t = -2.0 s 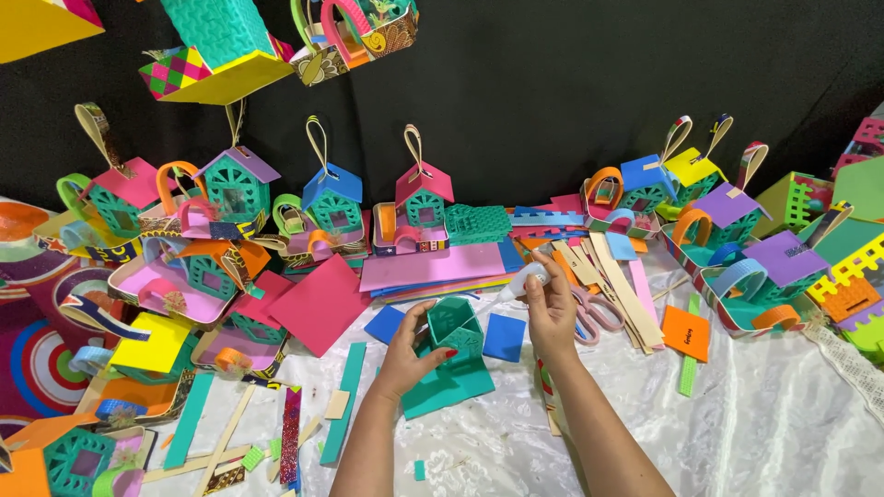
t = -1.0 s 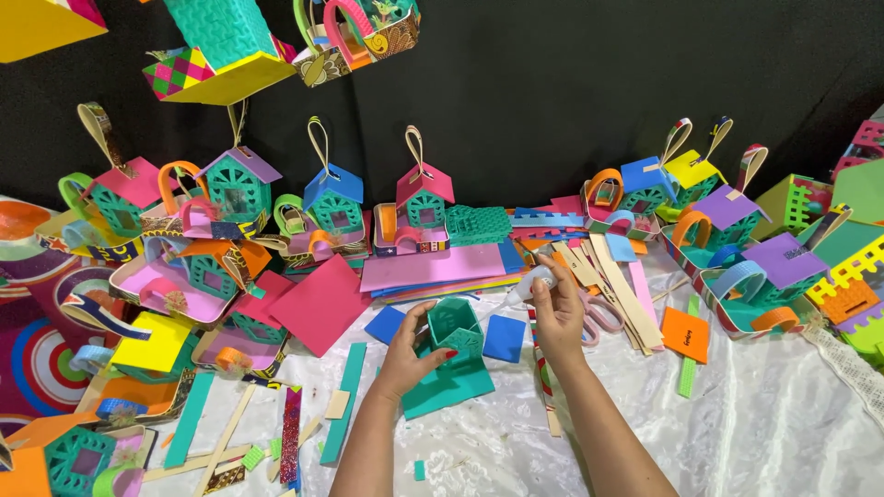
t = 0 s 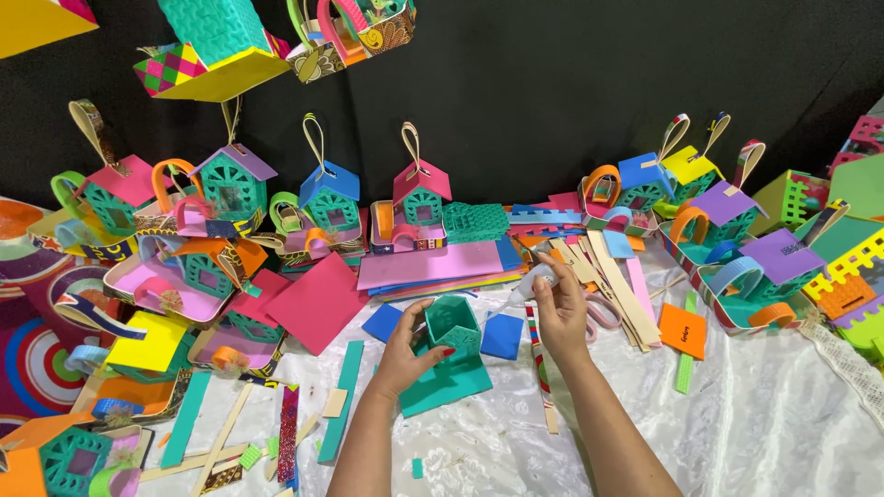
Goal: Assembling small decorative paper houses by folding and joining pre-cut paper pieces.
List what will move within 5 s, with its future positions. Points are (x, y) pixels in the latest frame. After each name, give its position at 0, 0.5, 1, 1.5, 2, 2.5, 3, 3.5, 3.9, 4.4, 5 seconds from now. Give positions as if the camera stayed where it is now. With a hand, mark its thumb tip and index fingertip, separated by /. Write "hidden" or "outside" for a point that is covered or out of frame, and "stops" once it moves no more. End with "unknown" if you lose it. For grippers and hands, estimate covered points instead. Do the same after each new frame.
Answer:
small white glue bottle: (533, 282) (542, 281) (530, 283) (515, 275) (507, 278) (510, 275) (512, 274) (512, 274) (512, 274) (512, 274) hidden
blue square roof piece: (501, 335) (501, 335) (501, 335) (501, 335) (501, 335) (501, 335) (507, 307) (472, 291) (473, 286) (486, 274) (476, 290)
left hand: (453, 352)/(431, 303) (454, 352)/(431, 302) (456, 350)/(427, 298) (448, 339)/(452, 332) (449, 336)/(450, 324) (448, 335)/(452, 319) (446, 329)/(445, 316) (443, 336)/(440, 317) (437, 318)/(429, 296) (459, 285)/(464, 274) (454, 325)/(442, 301)
right hand: (542, 278)/(542, 254) (554, 279)/(555, 254) (530, 282)/(547, 287) (510, 276)/(519, 268) (499, 284)/(508, 272) (503, 286)/(518, 277) (502, 334)/(502, 289) (473, 322)/(468, 271) (473, 318)/(470, 267) (489, 277)/(513, 231) (471, 324)/(471, 269)

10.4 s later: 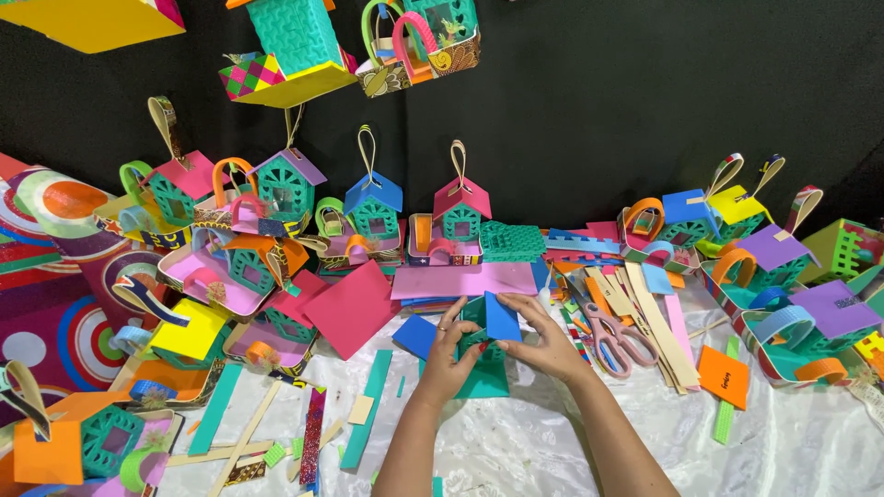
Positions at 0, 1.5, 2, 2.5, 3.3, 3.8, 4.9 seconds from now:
blue square roof piece: (416, 335) (416, 335) (416, 335) (416, 335) (425, 337) (421, 328) (450, 339)
left hand: (482, 343)/(479, 335) (481, 344)/(477, 321) (469, 339)/(450, 296) (474, 352)/(460, 305) (438, 349)/(404, 325) (423, 331)/(417, 316) (486, 357)/(447, 303)
right hand: (493, 345)/(494, 297) (502, 338)/(500, 292) (514, 355)/(512, 287) (502, 361)/(498, 298) (487, 347)/(494, 305) (490, 347)/(494, 304) (530, 319)/(527, 306)

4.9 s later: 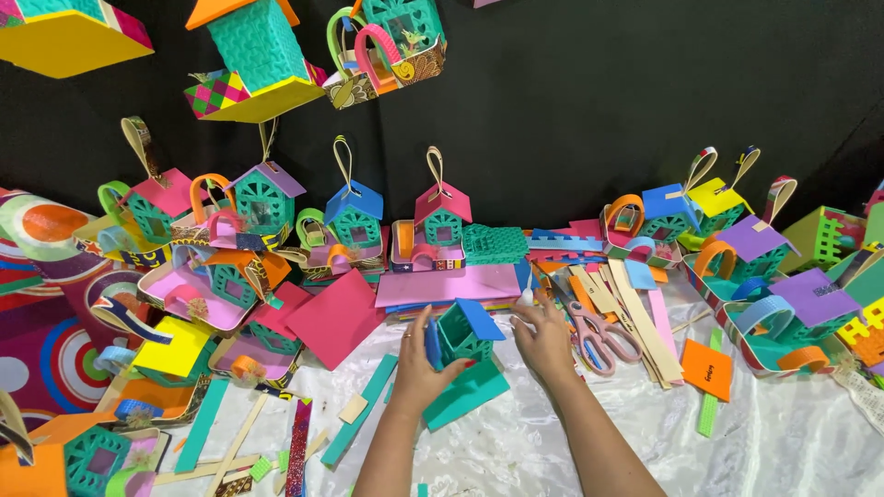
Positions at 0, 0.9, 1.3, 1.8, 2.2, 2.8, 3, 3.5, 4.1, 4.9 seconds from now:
teal house with flat base: (464, 359) (461, 358) (462, 361) (462, 361) (462, 361) (468, 355) (455, 344) (463, 341) (471, 338) (471, 338)
blue square roof piece: (479, 319) (479, 319) (479, 319) (479, 319) (479, 319) (460, 309) (440, 300) (453, 296) (461, 293) (461, 293)
blue square roof piece: (432, 344) (428, 340) (391, 334) (425, 329) (409, 391) (426, 393) stops
left hand: (470, 360)/(430, 307) (469, 359)/(421, 313) (394, 336)/(393, 314) (414, 328)/(403, 304) (417, 341)/(416, 320) (470, 367)/(429, 302) (454, 351)/(410, 302) (454, 363)/(433, 329) (427, 348)/(428, 324) (412, 337)/(417, 316)
right hand: (515, 320)/(512, 307) (532, 315)/(523, 302) (522, 314)/(513, 305) (520, 293)/(521, 273) (530, 295)/(532, 287) (520, 303)/(521, 300) (521, 304)/(520, 302) (536, 297)/(536, 297) (545, 293)/(543, 284) (538, 294)/(538, 281)

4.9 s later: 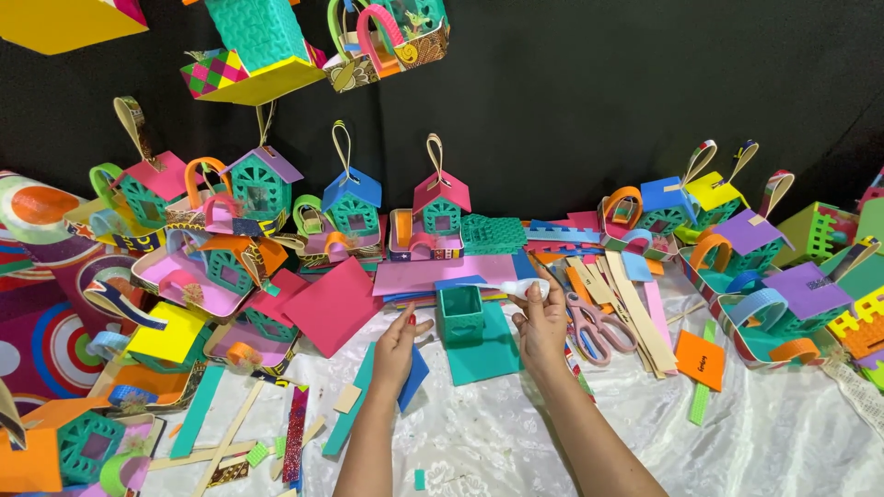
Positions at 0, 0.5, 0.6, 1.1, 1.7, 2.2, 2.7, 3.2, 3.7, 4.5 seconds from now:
small white glue bottle: (526, 289) (513, 287) (509, 288) stops
left hand: (409, 325)/(414, 305) (428, 329)/(429, 321) stops
right hand: (536, 284)/(536, 270) (518, 288)/(528, 265) (514, 291)/(523, 267) (506, 293)/(514, 269) (509, 292)/(516, 270) (510, 293)/(518, 269) (507, 294)/(514, 269) stops

